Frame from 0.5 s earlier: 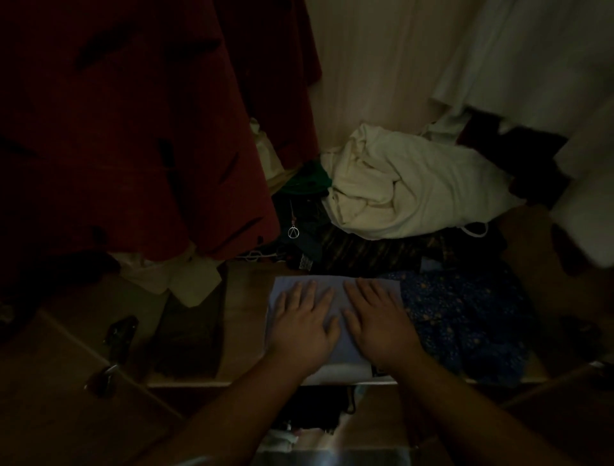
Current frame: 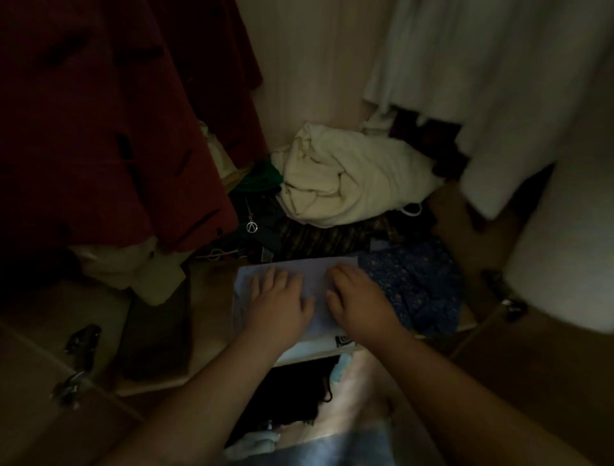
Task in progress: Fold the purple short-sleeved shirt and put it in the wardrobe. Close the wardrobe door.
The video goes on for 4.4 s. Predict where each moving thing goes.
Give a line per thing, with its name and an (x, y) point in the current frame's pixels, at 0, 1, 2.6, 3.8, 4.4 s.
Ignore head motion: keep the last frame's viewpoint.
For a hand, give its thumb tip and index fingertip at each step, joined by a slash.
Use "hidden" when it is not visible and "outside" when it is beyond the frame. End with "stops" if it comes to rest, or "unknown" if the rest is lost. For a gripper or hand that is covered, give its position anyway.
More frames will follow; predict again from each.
wooden wardrobe door with right-side hinges: (552, 384) (552, 384) (487, 215) outside outside
wooden wardrobe door with left-side hinges: (43, 418) (43, 418) (43, 418) outside (31, 426)
left hand: (310, 295)/(298, 272) outside (335, 337)/(333, 323) unknown
right hand: (329, 289)/(332, 273) outside (362, 371)/(365, 305) outside outside

